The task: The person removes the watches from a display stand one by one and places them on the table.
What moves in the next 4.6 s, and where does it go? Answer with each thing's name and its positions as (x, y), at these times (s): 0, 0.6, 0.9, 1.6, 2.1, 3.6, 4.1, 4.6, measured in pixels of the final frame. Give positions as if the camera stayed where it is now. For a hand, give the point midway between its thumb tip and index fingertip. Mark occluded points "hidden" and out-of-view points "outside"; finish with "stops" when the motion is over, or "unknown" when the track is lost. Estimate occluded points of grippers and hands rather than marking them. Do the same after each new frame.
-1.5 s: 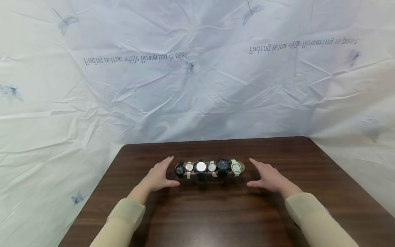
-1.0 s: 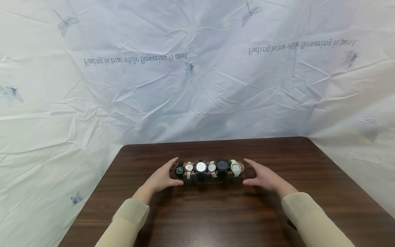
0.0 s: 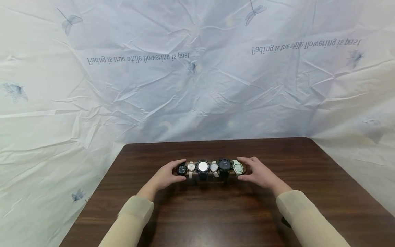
pale green digital watch: (238, 167) (238, 168) (238, 168) (238, 168) (239, 169) (248, 169) (251, 172) (253, 176)
right hand: (240, 169) (237, 169) (237, 170) (235, 170) (236, 170) (245, 172) (248, 174) (251, 178)

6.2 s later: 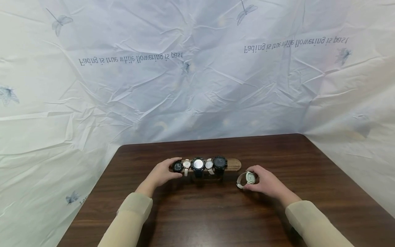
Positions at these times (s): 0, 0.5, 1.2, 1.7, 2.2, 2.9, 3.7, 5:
pale green digital watch: (247, 179) (245, 182) (244, 184) (243, 187) (243, 189) stops
right hand: (247, 181) (247, 183) (249, 186) (250, 188) (251, 191) (251, 193) (251, 190) (243, 168)

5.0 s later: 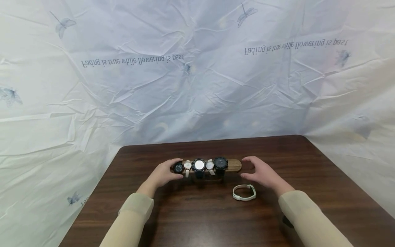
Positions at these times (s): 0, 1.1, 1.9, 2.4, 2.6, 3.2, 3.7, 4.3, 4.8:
large black sports watch: (220, 165) (220, 165) (220, 165) (221, 165) (221, 165) (225, 165) (227, 165) (227, 165) (231, 165)
right hand: (243, 169) (231, 165) (224, 166) (223, 165) (223, 165) (227, 166) (230, 166) (228, 165) (232, 165)

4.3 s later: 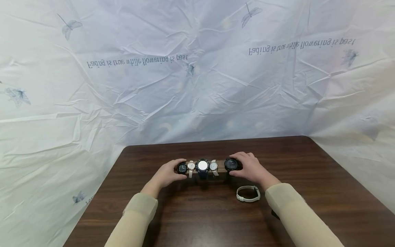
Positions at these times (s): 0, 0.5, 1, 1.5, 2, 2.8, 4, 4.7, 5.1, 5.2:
large black sports watch: (231, 165) (235, 165) (238, 165) (239, 165) (240, 165) (240, 166) (248, 168) (250, 171) (250, 174) (249, 175)
right hand: (232, 166) (236, 166) (238, 166) (238, 166) (239, 166) (239, 167) (248, 169) (249, 173) stops

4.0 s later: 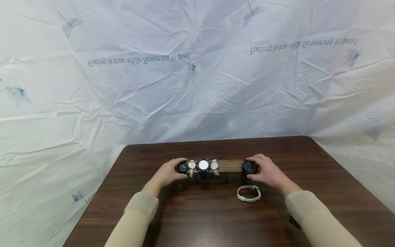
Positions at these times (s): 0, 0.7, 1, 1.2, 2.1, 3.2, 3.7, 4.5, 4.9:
large black sports watch: (249, 168) (250, 171) (251, 174) (250, 175) (243, 179) (229, 187) (224, 190) (225, 194) (226, 196)
right hand: (249, 169) (250, 173) (250, 176) (249, 176) (242, 179) (229, 188) (225, 189) (227, 194) (231, 196)

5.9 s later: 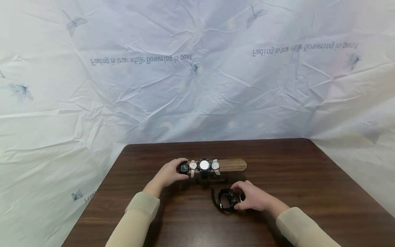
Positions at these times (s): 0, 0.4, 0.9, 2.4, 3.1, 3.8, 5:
right hand: (234, 201) (234, 200) (234, 200) (231, 177) (227, 170) (220, 168) (217, 168)

